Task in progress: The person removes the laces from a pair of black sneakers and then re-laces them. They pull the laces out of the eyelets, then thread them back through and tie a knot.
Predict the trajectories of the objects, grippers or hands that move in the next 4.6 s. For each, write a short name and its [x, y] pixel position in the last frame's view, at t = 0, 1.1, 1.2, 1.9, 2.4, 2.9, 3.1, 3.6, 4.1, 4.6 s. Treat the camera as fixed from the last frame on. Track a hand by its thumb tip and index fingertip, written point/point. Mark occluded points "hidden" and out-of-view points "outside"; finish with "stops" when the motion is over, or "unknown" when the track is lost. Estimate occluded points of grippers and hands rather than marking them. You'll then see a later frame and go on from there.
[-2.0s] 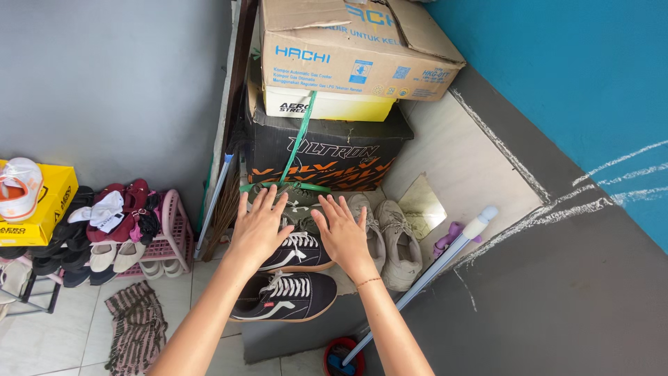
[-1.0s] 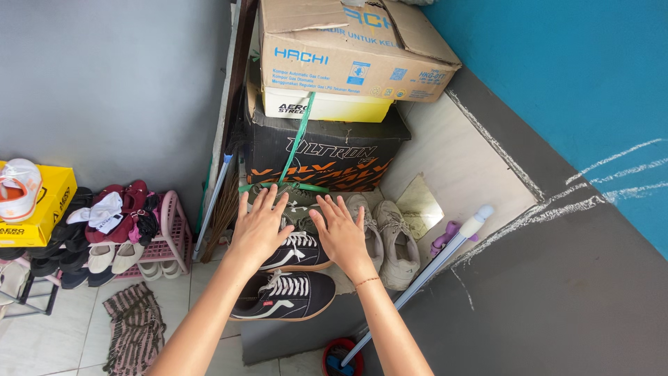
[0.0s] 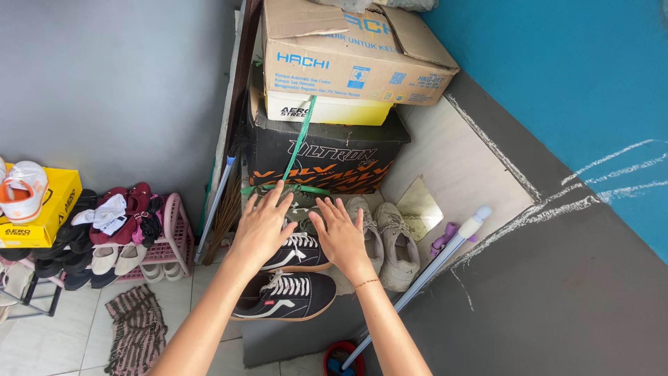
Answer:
black sneaker with white stripe: [294, 252] [289, 252] [288, 252] [275, 268] [282, 277] [287, 276] [289, 264] stops
black sneaker with white stripe: [284, 297] [279, 296] [278, 297] [294, 319] [327, 286] [328, 279] [327, 277] [325, 277] [326, 283] [327, 272]
white shoelace: [289, 285] [289, 285] [289, 285] [289, 285] [289, 285] [289, 285] [289, 285] [344, 209] [346, 192] [342, 200]
left hand: [294, 225]/[288, 194] [248, 276]/[267, 251] [246, 272]/[267, 251] [271, 284]/[266, 272] [295, 301]/[288, 288] [299, 305]/[296, 297] [305, 287]/[302, 281] [336, 339]/[333, 312] [328, 337]/[336, 324] [325, 320]/[335, 302]
right hand: [312, 219]/[320, 199] [256, 290]/[278, 271] [256, 292]/[279, 271] [306, 302]/[301, 289] [327, 281]/[320, 270] [333, 276]/[338, 268] [333, 275]/[339, 269] [329, 269]/[332, 265] [376, 198]/[372, 200] [340, 245]/[341, 243]

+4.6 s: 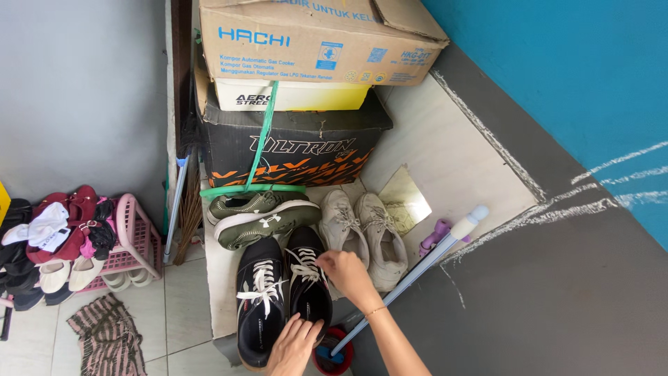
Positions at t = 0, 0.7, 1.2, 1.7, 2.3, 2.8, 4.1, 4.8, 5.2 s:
white shoelace: [306, 267] [315, 284] [303, 276] [306, 273] [308, 267] [311, 267] [310, 271] [312, 286] [311, 277]
left hand: [310, 339]/[319, 318] [310, 354]/[313, 329] [305, 315]/[303, 302] [306, 276]/[303, 273] [311, 273]/[309, 269] [314, 267]/[315, 267] [309, 283]/[306, 278] [252, 194]/[255, 213] [310, 280]/[300, 275]
right hand: [320, 260]/[321, 256] [341, 241]/[340, 241] [327, 267]/[328, 266] [313, 281]/[313, 275] [316, 276]/[321, 271] [319, 268]/[318, 268] [313, 285]/[317, 277] [362, 236]/[357, 233] [336, 254]/[336, 236]

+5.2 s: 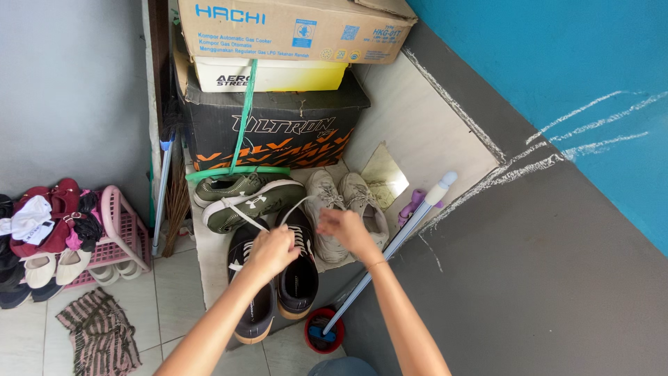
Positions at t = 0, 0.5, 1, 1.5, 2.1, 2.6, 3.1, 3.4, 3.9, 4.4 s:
white shoelace: [295, 235] [293, 240] [308, 228] [300, 253] [299, 255] [297, 251] [295, 254] [297, 258] [295, 252] [296, 253]
left hand: [298, 251]/[288, 248] [290, 260]/[291, 252] [317, 237]/[316, 236] [296, 254]/[297, 249] [295, 267]/[284, 267] [291, 268]/[282, 265] [291, 269]/[289, 252] [284, 284]/[293, 278] [290, 276]/[288, 265] [292, 273]/[291, 266]
right hand: [320, 225]/[320, 210] [303, 261]/[303, 254] [310, 244]/[306, 240] [318, 259]/[313, 252] [325, 260]/[323, 254] [308, 243]/[301, 238] [300, 279]/[297, 274] [310, 249]/[306, 239] [297, 261]/[298, 255] [306, 244]/[311, 244]

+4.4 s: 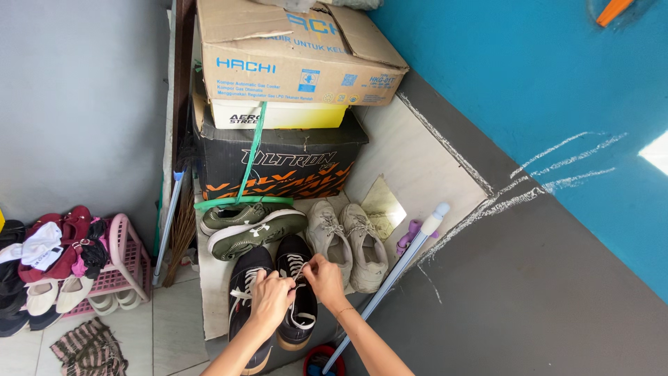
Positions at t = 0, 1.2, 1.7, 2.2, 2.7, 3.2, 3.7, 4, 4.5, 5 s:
black sneaker with white stripe: [248, 297] [248, 297] [248, 297] [254, 310] [248, 258] [236, 233] [234, 240] stops
black sneaker with white stripe: [296, 292] [297, 292] [293, 291] [296, 301] [288, 258] [278, 243] stops
white shoelace: [295, 274] [297, 268] [296, 268] [281, 233] stops
left hand: [292, 291]/[291, 285] [289, 306]/[275, 279] [283, 321]/[262, 313] [274, 343]/[262, 314] [265, 294]/[258, 278] [253, 272]/[247, 250] [284, 287]/[279, 264] [287, 291]/[282, 255] [289, 291]/[272, 238] [288, 289]/[278, 239]
right hand: [306, 264]/[311, 265] [314, 238]/[308, 246] [335, 238]/[327, 232] [309, 310]/[316, 293] [303, 266]/[308, 252] [291, 243]/[298, 234] [296, 230]/[299, 224] [290, 228]/[300, 232] [290, 226]/[290, 224] [291, 243]/[291, 241]

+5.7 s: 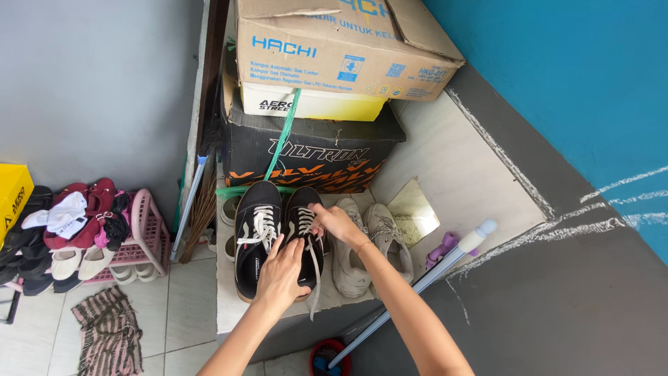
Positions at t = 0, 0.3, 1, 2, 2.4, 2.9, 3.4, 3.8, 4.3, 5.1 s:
left hand: [306, 294]/[298, 238] [307, 295]/[300, 241] [309, 292]/[296, 234] [310, 296]/[301, 248] [312, 294]/[301, 246] [311, 294]/[302, 247] [312, 294]/[303, 247] [311, 295]/[301, 247] [318, 295]/[302, 250] [302, 249]/[293, 232]
right hand: [314, 208]/[317, 232] [308, 214]/[327, 215] [341, 163]/[344, 184] [308, 232]/[311, 227] [307, 235]/[304, 227] [310, 221]/[310, 219] [338, 190]/[335, 192] [311, 227]/[309, 223] [353, 196]/[354, 178] [327, 188]/[322, 189]

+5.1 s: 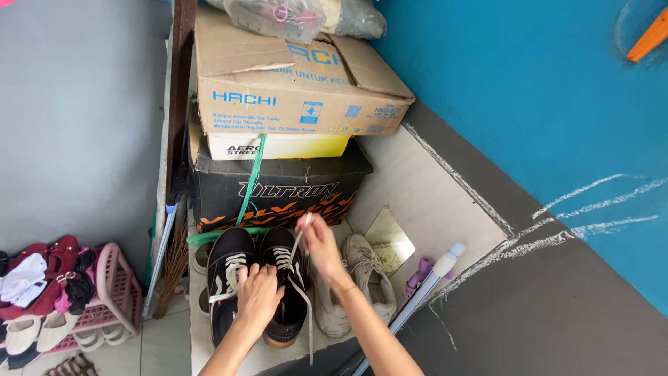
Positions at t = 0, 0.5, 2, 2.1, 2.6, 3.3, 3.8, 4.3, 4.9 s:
white shoelace: [287, 260] [284, 263] [290, 270] [291, 270] [285, 272] [281, 263] [287, 269] [280, 267] [285, 277]
left hand: [282, 287]/[273, 271] [280, 282]/[280, 272] [306, 341]/[291, 303] [305, 338]/[289, 303] [292, 325]/[287, 303] [270, 295]/[256, 264] [301, 349]/[291, 291] [289, 335]/[303, 302] [290, 361]/[301, 308]
right hand: [302, 224]/[298, 226] [293, 260]/[296, 259] [303, 213]/[310, 208] [302, 217]/[315, 209] [293, 252]/[288, 230] [288, 266]/[289, 265] [370, 220]/[372, 221] [285, 267]/[286, 263] [303, 272]/[298, 268]

